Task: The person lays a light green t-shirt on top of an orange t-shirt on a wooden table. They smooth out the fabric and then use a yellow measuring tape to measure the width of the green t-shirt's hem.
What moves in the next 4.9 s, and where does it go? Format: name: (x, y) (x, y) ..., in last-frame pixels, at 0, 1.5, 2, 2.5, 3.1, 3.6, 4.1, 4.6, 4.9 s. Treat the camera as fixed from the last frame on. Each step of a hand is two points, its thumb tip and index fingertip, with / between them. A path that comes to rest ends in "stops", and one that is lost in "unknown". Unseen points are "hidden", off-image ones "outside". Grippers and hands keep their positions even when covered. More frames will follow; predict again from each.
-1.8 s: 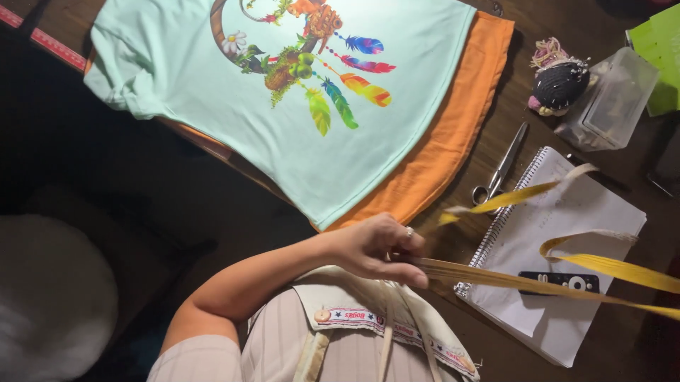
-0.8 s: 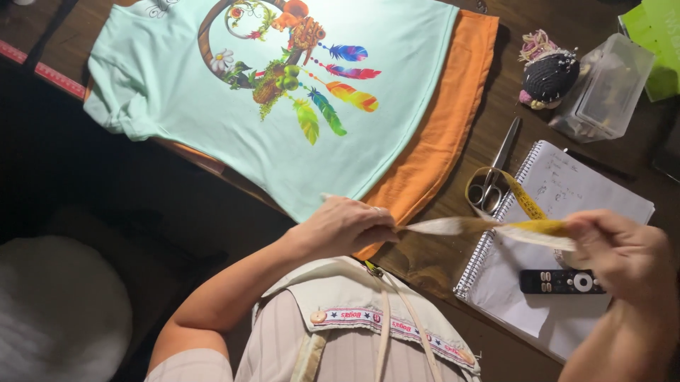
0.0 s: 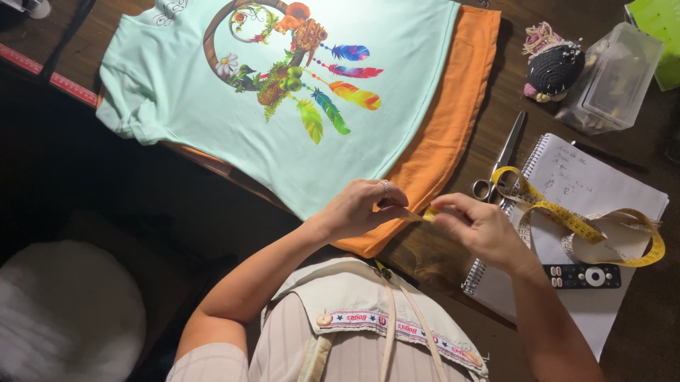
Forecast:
yellow and white measuring tape: (563, 218) (547, 205) (547, 205) (548, 205) (547, 203) (545, 202) (542, 202) (544, 204) (547, 206)
left hand: (408, 212)/(409, 207) (369, 128)/(380, 121) (343, 104)/(344, 85) (401, 156)/(414, 134) (409, 166)/(406, 138) (411, 206)/(412, 165) (422, 209)/(417, 171) (422, 190)/(409, 151) (413, 168)/(407, 127)
right hand: (432, 222)/(431, 203) (426, 141)/(430, 137) (428, 141)/(432, 137) (428, 141)/(432, 137) (427, 140)/(431, 134) (427, 138)/(428, 132) (424, 133)/(424, 129) stops

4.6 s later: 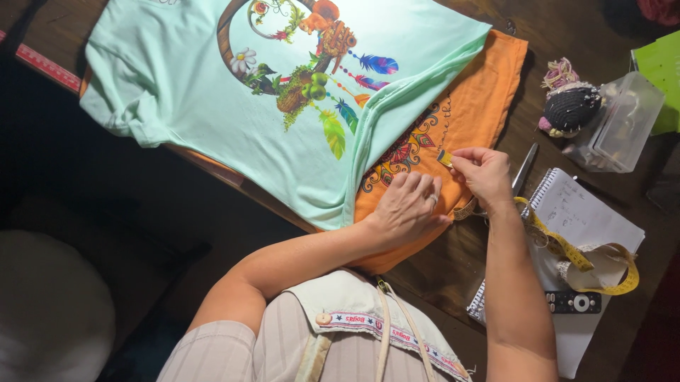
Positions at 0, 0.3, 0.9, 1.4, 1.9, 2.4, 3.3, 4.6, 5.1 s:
left hand: (449, 220)/(438, 179) (436, 194)/(435, 152) (429, 193)/(435, 153) (430, 194)/(435, 153) (431, 192)/(436, 153) (432, 193)/(435, 152) (434, 191)/(435, 158) (436, 192)/(449, 160) (437, 194)/(449, 161)
right hand: (451, 158)/(451, 154) (450, 158)/(450, 152) (450, 161)/(453, 156) (447, 164)/(450, 160) (451, 161)/(454, 157) (453, 157)/(454, 153) (447, 159)/(451, 154) (590, 243)/(592, 239) (562, 256)/(576, 237)

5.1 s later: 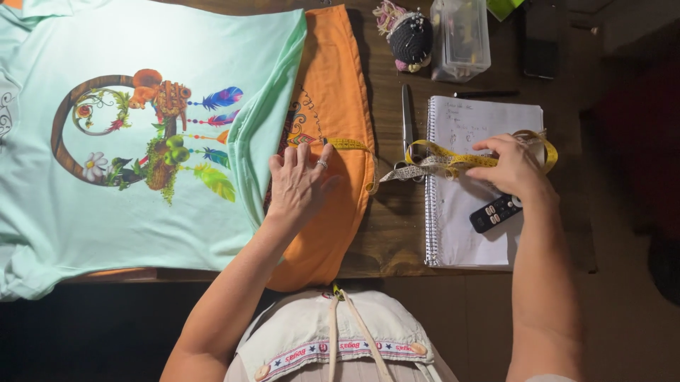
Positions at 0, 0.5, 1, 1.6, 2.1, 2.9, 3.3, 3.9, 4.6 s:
yellow and white measuring tape: (457, 161) (429, 154) (499, 133) (492, 148) (410, 191) (425, 189) (386, 192) (377, 200) (376, 198)
left hand: (337, 180)/(328, 147) (339, 181)/(328, 148) (335, 176)/(323, 153) (469, 144)/(501, 105) (320, 9)/outside (336, 289)/(340, 288) (358, 278)/(358, 281) (403, 221)/(398, 205) (410, 222)/(371, 165)
right hand: (472, 172)/(476, 149) (428, 151)/(430, 139) (607, 117)/(624, 115) (569, 224)/(558, 204) unknown

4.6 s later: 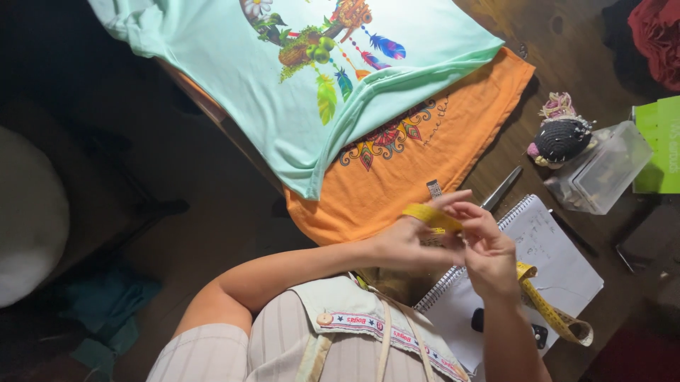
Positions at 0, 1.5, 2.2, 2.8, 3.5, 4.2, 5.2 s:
yellow and white measuring tape: (446, 221) (456, 233) stops
left hand: (461, 261)/(468, 193) (417, 183)/(422, 157) (426, 184)/(426, 149) (426, 183)/(425, 147) (422, 186)/(423, 150) (423, 179)/(424, 154) (413, 170)/(425, 152)
right hand: (442, 234)/(445, 227) (444, 155)/(443, 154) (439, 154)/(438, 154) (438, 154)/(438, 154) (431, 151)/(436, 162) (433, 155)/(437, 163) (438, 159)/(440, 163)

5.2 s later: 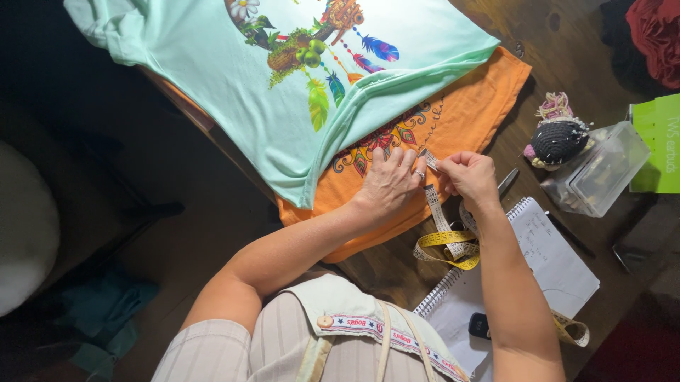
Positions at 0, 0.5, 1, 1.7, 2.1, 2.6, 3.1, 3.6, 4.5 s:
left hand: (410, 177)/(422, 159) (411, 178)/(421, 159) (418, 179)/(421, 163) (410, 179)/(423, 172) (410, 180)/(423, 172) (415, 181)/(415, 181) (420, 177)/(431, 172) (418, 181)/(421, 180) (417, 182)/(426, 179)
right hand: (435, 165)/(438, 169) (436, 166)/(438, 168) (436, 167)/(439, 169) (437, 166)/(440, 168) (460, 173)/(463, 174) (454, 178)/(455, 178) (454, 178)/(454, 179) (465, 188)/(469, 187) (466, 191)/(471, 189)

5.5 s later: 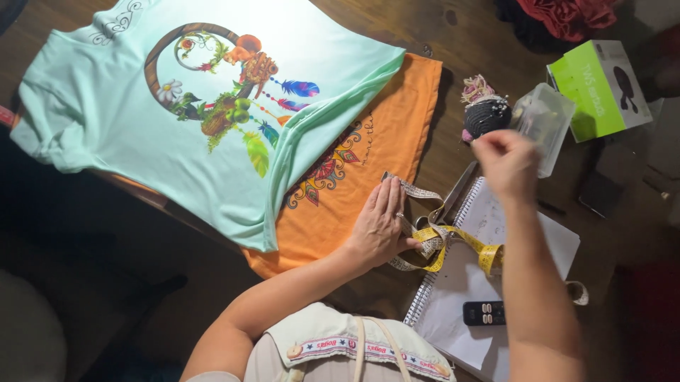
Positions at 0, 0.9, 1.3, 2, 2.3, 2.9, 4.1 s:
right hand: (476, 141)/(480, 140) (444, 143)/(458, 120) (466, 134)/(496, 112) (411, 184)/(408, 172) (414, 190)/(417, 177) stops

